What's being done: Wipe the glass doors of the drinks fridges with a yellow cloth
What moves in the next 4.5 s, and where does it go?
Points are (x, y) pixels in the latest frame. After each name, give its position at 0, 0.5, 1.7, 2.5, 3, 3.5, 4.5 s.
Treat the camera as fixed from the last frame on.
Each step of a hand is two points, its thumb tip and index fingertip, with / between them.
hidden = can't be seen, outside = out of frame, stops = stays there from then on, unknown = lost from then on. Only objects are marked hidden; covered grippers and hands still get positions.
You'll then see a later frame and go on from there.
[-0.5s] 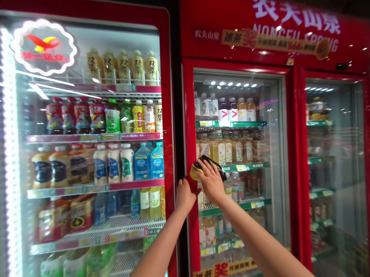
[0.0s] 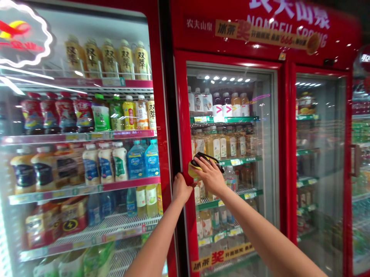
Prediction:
yellow and dark grey cloth: (203, 165) (221, 158) (302, 170) outside outside (369, 209) hidden
red-framed glass fridge door: (231, 181) (231, 181) (234, 171) (355, 196) outside outside outside
left hand: (193, 183)/(185, 177) (205, 178)/(204, 161) (288, 168)/(286, 167) outside outside unknown
right hand: (203, 173)/(191, 164) (217, 167)/(211, 158) (298, 167)/(292, 157) outside/(334, 174) outside outside/(319, 183) unknown

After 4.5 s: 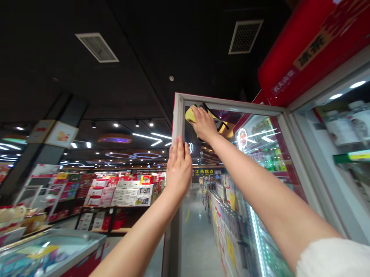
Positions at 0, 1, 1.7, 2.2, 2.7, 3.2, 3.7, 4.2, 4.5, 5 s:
yellow and dark grey cloth: (200, 118) (195, 124) (198, 132) (212, 126) (233, 123) (248, 124) (256, 123) (265, 125) (258, 123) (270, 121)
red-framed glass fridge door: (231, 227) (231, 217) (230, 213) (236, 210) (235, 205) (239, 204) (243, 202) (244, 197) (244, 195) (243, 191)
left hand: (181, 164)/(188, 141) (180, 165)/(187, 151) (180, 165)/(187, 150) (192, 157)/(194, 145) (228, 146)/(221, 130) (232, 146)/(223, 132) (233, 146)/(223, 131) (231, 146)/(224, 131) (244, 149)/(249, 138) (258, 151)/(253, 138)
right hand: (191, 124)/(188, 114) (188, 127)/(185, 119) (193, 136)/(186, 127) (202, 129)/(199, 121) (225, 123)/(223, 114) (242, 124)/(239, 117) (248, 124)/(246, 115) (256, 125)/(254, 116) (253, 125)/(248, 116) (264, 122)/(260, 112)

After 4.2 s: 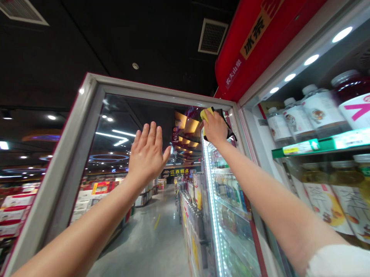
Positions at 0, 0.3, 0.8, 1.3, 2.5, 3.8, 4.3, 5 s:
yellow and dark grey cloth: (214, 122) (207, 120) (220, 118) (222, 118) (242, 141) (205, 133) (182, 132) (166, 128)
red-framed glass fridge door: (172, 219) (175, 215) (176, 208) (178, 215) (182, 217) (169, 229) (160, 239) (151, 247)
left hand: (168, 146)/(160, 127) (185, 150)/(193, 137) (202, 152)/(199, 137) (201, 153)/(199, 138) (201, 154)/(200, 136) (162, 162)/(168, 146) (145, 167)/(154, 149) (106, 184)/(122, 168)
right hand: (204, 121)/(203, 111) (202, 122)/(197, 111) (214, 119)/(211, 108) (219, 120)/(218, 110) (236, 146)/(230, 134) (198, 132)/(196, 121) (177, 129)/(174, 123) (155, 130)/(152, 126)

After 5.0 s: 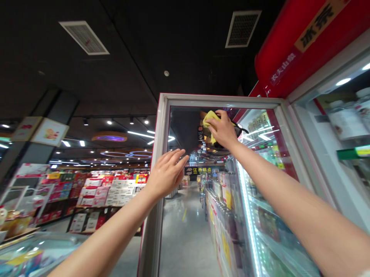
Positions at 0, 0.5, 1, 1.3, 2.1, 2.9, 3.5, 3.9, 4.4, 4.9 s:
yellow and dark grey cloth: (216, 125) (193, 131) (165, 138) (168, 115) (182, 151) (204, 144) (210, 146) (238, 146) (245, 143) (256, 139)
red-framed glass fridge door: (223, 219) (218, 224) (218, 229) (214, 228) (220, 232) (233, 230) (233, 224) (230, 216) (230, 210) (228, 201)
left hand: (180, 169)/(189, 158) (166, 182)/(178, 169) (163, 182)/(178, 170) (161, 182)/(174, 168) (172, 185)/(166, 165) (173, 187)/(172, 166) (196, 177)/(194, 158) (217, 161)/(215, 144) (221, 159)/(218, 144) (222, 159)/(222, 141)
right hand: (208, 127)/(204, 124) (188, 138)/(180, 132) (167, 140)/(158, 134) (162, 120)/(158, 115) (174, 153)/(170, 144) (192, 149)/(190, 137) (202, 148)/(197, 138) (229, 145)/(226, 135) (240, 143)/(236, 133) (253, 139)/(249, 128)

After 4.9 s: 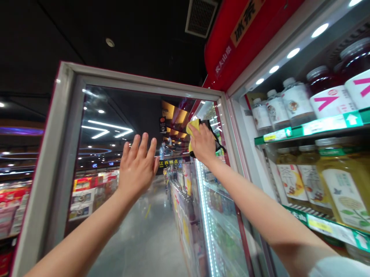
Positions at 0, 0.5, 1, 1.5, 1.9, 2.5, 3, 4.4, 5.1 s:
yellow and dark grey cloth: (199, 135) (217, 139) (222, 158) (210, 157) (192, 162) (179, 165) (153, 187) (98, 231) (96, 180)
red-framed glass fridge door: (159, 208) (159, 206) (159, 209) (160, 216) (160, 224) (156, 236) (156, 245) (139, 272) (138, 275)
left hand: (159, 158)/(158, 138) (159, 160)/(166, 142) (160, 160)/(166, 142) (159, 162)/(167, 144) (156, 163)/(160, 147) (105, 212)/(119, 194) (86, 232)/(105, 210) (52, 266)/(47, 243) (45, 274)/(45, 248)
right hand: (195, 135)/(192, 123) (212, 136)/(212, 125) (215, 156)/(215, 144) (201, 157)/(198, 145) (189, 163)/(183, 154) (173, 163)/(167, 156) (145, 188)/(135, 181) (86, 235)/(71, 232) (92, 184)/(74, 177)

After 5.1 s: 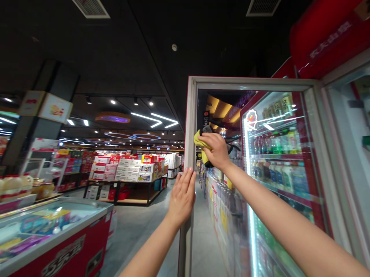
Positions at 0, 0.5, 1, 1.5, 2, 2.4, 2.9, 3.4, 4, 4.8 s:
yellow and dark grey cloth: (206, 145) (197, 115) (197, 167) (209, 174) (217, 170) (237, 174) (253, 170) (275, 167) (296, 155) (328, 165)
red-framed glass fridge door: (251, 206) (248, 202) (254, 207) (257, 206) (258, 208) (257, 208) (261, 200) (270, 196) (273, 196) (296, 197)
left hand: (188, 189)/(196, 173) (187, 191)/(194, 175) (191, 193)/(186, 176) (191, 193)/(192, 177) (194, 176)/(200, 159) (201, 175)/(205, 156) (206, 172)/(211, 154) (246, 177)/(248, 155) (267, 182)/(262, 154) (297, 185)/(286, 154)
right hand: (203, 147)/(194, 140) (193, 117)/(185, 115) (199, 171)/(187, 167) (201, 177)/(194, 169) (211, 172)/(203, 164) (231, 170)/(224, 158) (245, 169)/(239, 156) (263, 170)/(262, 154) (287, 159)/(285, 143) (325, 163)/(321, 145)

